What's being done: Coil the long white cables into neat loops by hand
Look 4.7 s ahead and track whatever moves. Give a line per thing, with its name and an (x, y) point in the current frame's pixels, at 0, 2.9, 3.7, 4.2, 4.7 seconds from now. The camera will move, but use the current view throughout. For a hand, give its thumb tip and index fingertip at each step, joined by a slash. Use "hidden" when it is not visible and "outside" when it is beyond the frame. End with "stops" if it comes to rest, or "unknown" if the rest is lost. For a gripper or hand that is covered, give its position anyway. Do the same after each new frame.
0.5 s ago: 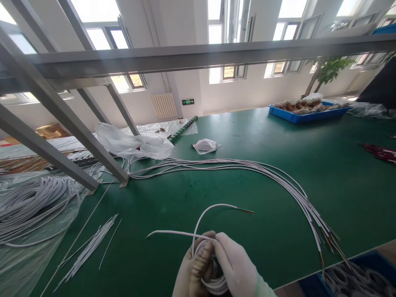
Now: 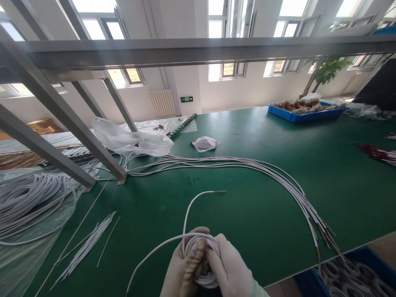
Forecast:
coiled white cable: (204, 260) (182, 234) (206, 241) (202, 246) (205, 261)
white twist tie: hidden hidden hidden (200, 220) (208, 230)
left hand: (206, 236)/(207, 232) (171, 222)/(177, 217) (197, 228)/(201, 223) (202, 229)/(200, 230) (206, 232)/(204, 237)

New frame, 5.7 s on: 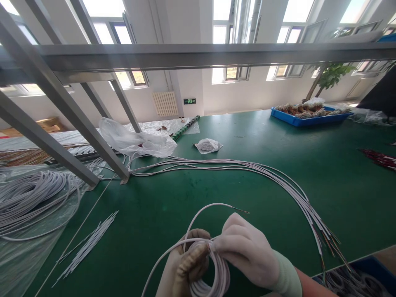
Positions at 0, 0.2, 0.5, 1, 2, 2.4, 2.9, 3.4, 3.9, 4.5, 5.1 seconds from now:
coiled white cable: (212, 269) (211, 273) (211, 271) (218, 255) (215, 274) (215, 273) (196, 246) (204, 239) (199, 255) (173, 265) (182, 256)
white twist tie: (211, 243) (210, 246) (214, 240) (220, 231) hidden hidden (196, 222) hidden hidden hidden hidden
left hand: (209, 243)/(206, 239) (211, 249)/(210, 245) (223, 250)/(216, 247) (219, 247)/(218, 235) (225, 272)/(220, 248) (227, 266)/(220, 238) (197, 226)/(187, 218) unknown
right hand: (219, 252)/(211, 249) (214, 253)/(215, 248) (219, 254)/(222, 255) (214, 228)/(224, 243) (223, 262)/(212, 257) (224, 258)/(229, 260) (224, 224)/(221, 233) (209, 236)/(206, 232) (196, 237)/(195, 247) (161, 227)/(162, 221) (103, 230)/(102, 224)

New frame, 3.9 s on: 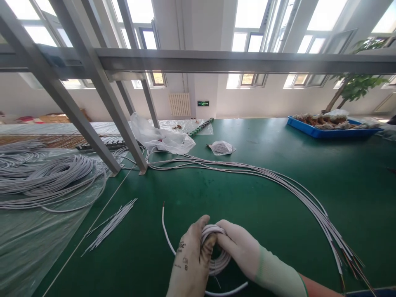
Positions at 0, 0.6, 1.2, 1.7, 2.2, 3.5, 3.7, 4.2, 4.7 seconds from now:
coiled white cable: (215, 249) (189, 254) (196, 248) (191, 255) (190, 249) (219, 246) (219, 248) (219, 260) (224, 268)
white twist tie: hidden hidden hidden hidden (175, 218) (206, 223) (208, 223) (216, 232) (223, 242)
left hand: (212, 231)/(208, 217) (176, 229)/(189, 227) (182, 241)/(192, 229) (176, 230)/(191, 233) (182, 236)/(184, 225) (213, 231)/(211, 230) (212, 232)/(210, 231) (227, 237)/(216, 229) (228, 239)/(222, 238)
right hand: (212, 232)/(209, 242) (179, 217)/(178, 213) (123, 213)/(123, 208) (134, 207)/(132, 203) (191, 220)/(188, 228) (223, 236)/(220, 241) (222, 234)/(222, 245) (220, 231)/(224, 237) (224, 238)/(217, 238)

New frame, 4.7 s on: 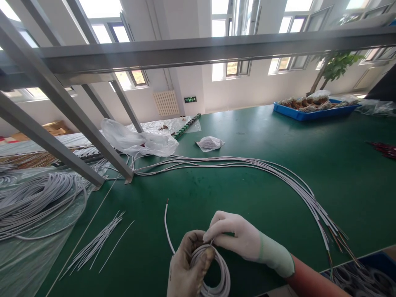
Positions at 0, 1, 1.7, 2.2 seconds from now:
coiled white cable: (212, 271) (214, 278) (222, 278) (224, 273)
white twist tie: (211, 243) (215, 247) (222, 249) (227, 250)
left hand: (214, 241)/(211, 239) (216, 254)/(214, 239) outside/(225, 240) (233, 295)/(214, 225)
right hand: (212, 239)/(204, 241) (216, 260)/(210, 256) (222, 261)/(230, 258) (229, 249)/(236, 253)

